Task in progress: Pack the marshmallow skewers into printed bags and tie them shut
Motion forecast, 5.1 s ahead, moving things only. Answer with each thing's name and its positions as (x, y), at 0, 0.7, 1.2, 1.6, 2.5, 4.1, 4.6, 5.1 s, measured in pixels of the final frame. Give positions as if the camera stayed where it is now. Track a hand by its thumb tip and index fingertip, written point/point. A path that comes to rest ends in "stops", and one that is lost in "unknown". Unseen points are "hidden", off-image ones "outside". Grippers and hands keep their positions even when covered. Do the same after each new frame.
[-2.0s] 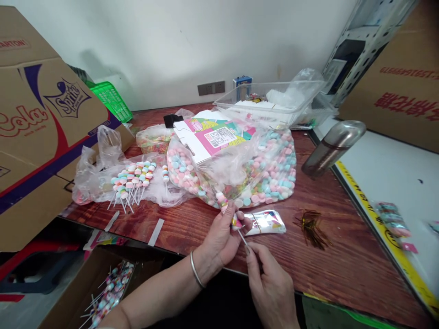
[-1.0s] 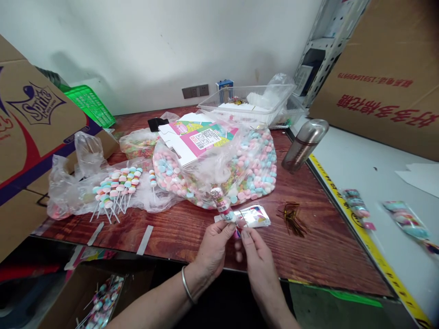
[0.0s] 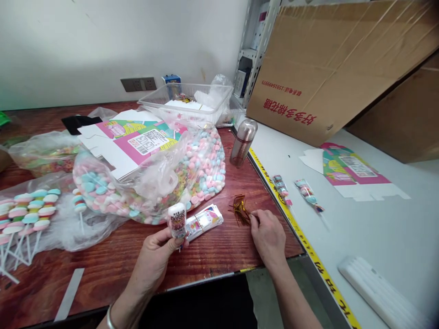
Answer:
marshmallow skewer in printed bag: (178, 225) (183, 213) (204, 217) (203, 216) (201, 212) (183, 279) outside hidden
gold twist tie: hidden (245, 212) (194, 230) (195, 229) (190, 226) hidden hidden hidden
left hand: (184, 235)/(185, 233) (180, 226)/(184, 232) (188, 226)/(196, 221) (192, 227)/(193, 226) (187, 229)/(193, 223) (187, 259)/(202, 223) (54, 317)/(65, 301) outside
right hand: (253, 214)/(250, 217) (252, 214)/(251, 217) (195, 239)/(198, 248) (196, 232)/(197, 237) (189, 229)/(191, 233) (183, 276)/(183, 286) outside (204, 219)/(208, 211)

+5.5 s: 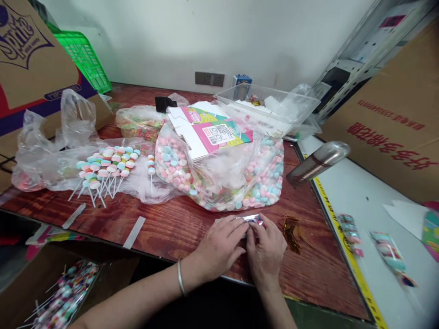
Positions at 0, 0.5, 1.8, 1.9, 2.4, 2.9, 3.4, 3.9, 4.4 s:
clear printed bag: hidden (279, 220) (247, 235) (252, 234) (241, 233) (238, 234) (230, 223) (189, 210) (75, 209)
left hand: (241, 247)/(252, 226) (240, 234)/(248, 217) (241, 227)/(242, 219) (230, 222)/(238, 216) (247, 230)/(248, 224) (241, 226)/(232, 231) (222, 210)/(218, 216) (182, 200)/(181, 207) (67, 202)/(74, 209)
right hand: (252, 227)/(250, 224) (294, 231)/(302, 220) (254, 238)/(254, 232) (261, 237)/(259, 231) (252, 239)/(251, 235) (252, 239)/(245, 245) (256, 247)/(261, 234) (204, 221)/(200, 218) (111, 181)/(117, 182)

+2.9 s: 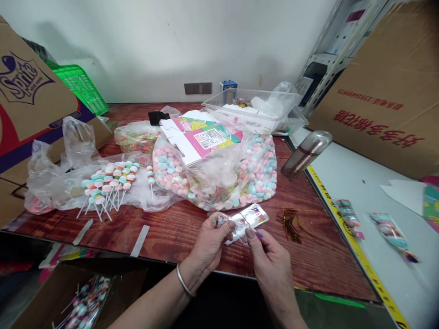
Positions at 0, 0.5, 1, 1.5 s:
clear printed bag: (235, 228) (225, 219) (187, 212) (83, 224)
left hand: (235, 220)/(228, 226) (216, 208)/(215, 214) (179, 203)/(180, 211) (76, 219)/(82, 224)
right hand: (247, 231)/(243, 239) (249, 237)/(252, 224) (201, 220)/(197, 218) (115, 195)/(120, 196)

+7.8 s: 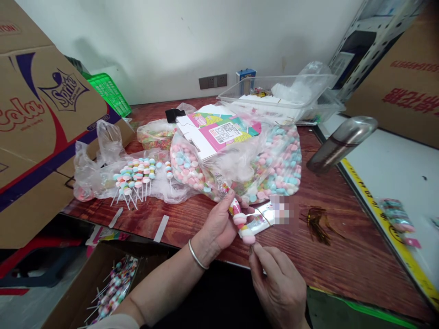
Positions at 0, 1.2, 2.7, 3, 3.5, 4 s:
clear printed bag: (229, 198) (232, 196) (240, 200) (237, 200) (240, 202) (243, 199)
marshmallow skewer: (244, 228) (247, 226) (255, 229) (254, 229) (251, 230) (255, 227)
left hand: (235, 190)/(239, 200) (236, 189)/(239, 196) (243, 195)/(253, 196) (237, 193)/(247, 202) (237, 193)/(251, 207) (244, 194)/(251, 195)
right hand: (255, 252)/(250, 247) (258, 242)/(255, 254) (262, 248)/(261, 255) (266, 246)/(260, 252) (260, 252)/(255, 254) (265, 244)/(260, 253)

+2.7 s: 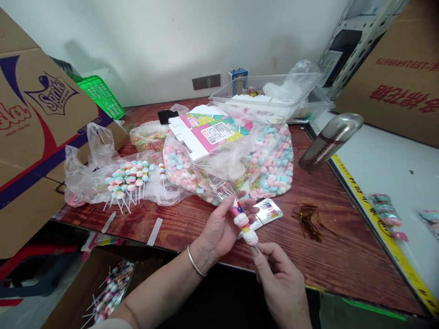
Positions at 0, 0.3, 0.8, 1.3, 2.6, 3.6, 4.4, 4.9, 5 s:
clear printed bag: (230, 200) (228, 200) (231, 202) (234, 199) (225, 193) (225, 192) (220, 194) (224, 197) (226, 195)
marshmallow skewer: (246, 228) (245, 229) (242, 230) (246, 227) (245, 229) (243, 226) (236, 223) (241, 228) (242, 229)
left hand: (233, 196)/(243, 196) (228, 193)/(237, 202) (228, 193)/(242, 207) (235, 194)/(241, 195) (229, 196)/(243, 206) (233, 193)/(238, 198) (228, 197)/(237, 206) (225, 194)/(237, 191) (227, 192)/(236, 195)
right hand: (252, 248)/(252, 255) (256, 246)/(252, 252) (250, 252)/(247, 254) (255, 243)/(251, 253) (260, 246)/(252, 257) (256, 248)/(249, 257) (249, 240)/(242, 259) (256, 249)/(254, 269) (257, 250)/(256, 272)

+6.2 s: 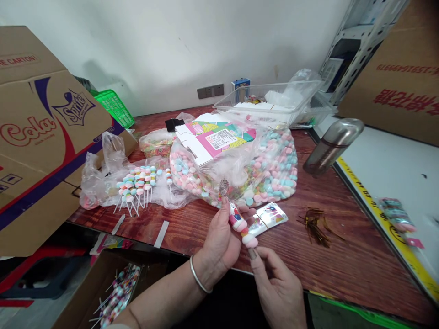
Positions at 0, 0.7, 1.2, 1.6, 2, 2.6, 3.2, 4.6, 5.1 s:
clear printed bag: (229, 203) (230, 204) (232, 202) (234, 202) (238, 202) (231, 198) (232, 195) (229, 198) (228, 198)
marshmallow skewer: (244, 231) (243, 232) (245, 225) (247, 226) (248, 223) (246, 224) (246, 222) (241, 219) (241, 226)
left hand: (226, 196)/(240, 206) (237, 204)/(237, 199) (244, 204)/(244, 202) (233, 195)/(248, 203) (237, 199)/(249, 199) (250, 209)/(251, 205) (256, 220)/(252, 203) (237, 197)/(250, 198) (239, 204)/(253, 205)
right hand: (250, 253)/(247, 257) (257, 246)/(254, 260) (258, 247)/(257, 258) (261, 247)/(255, 254) (260, 246)/(253, 255) (257, 247)/(252, 259) (257, 246)/(253, 259) (250, 250)/(249, 250) (255, 249)/(251, 263)

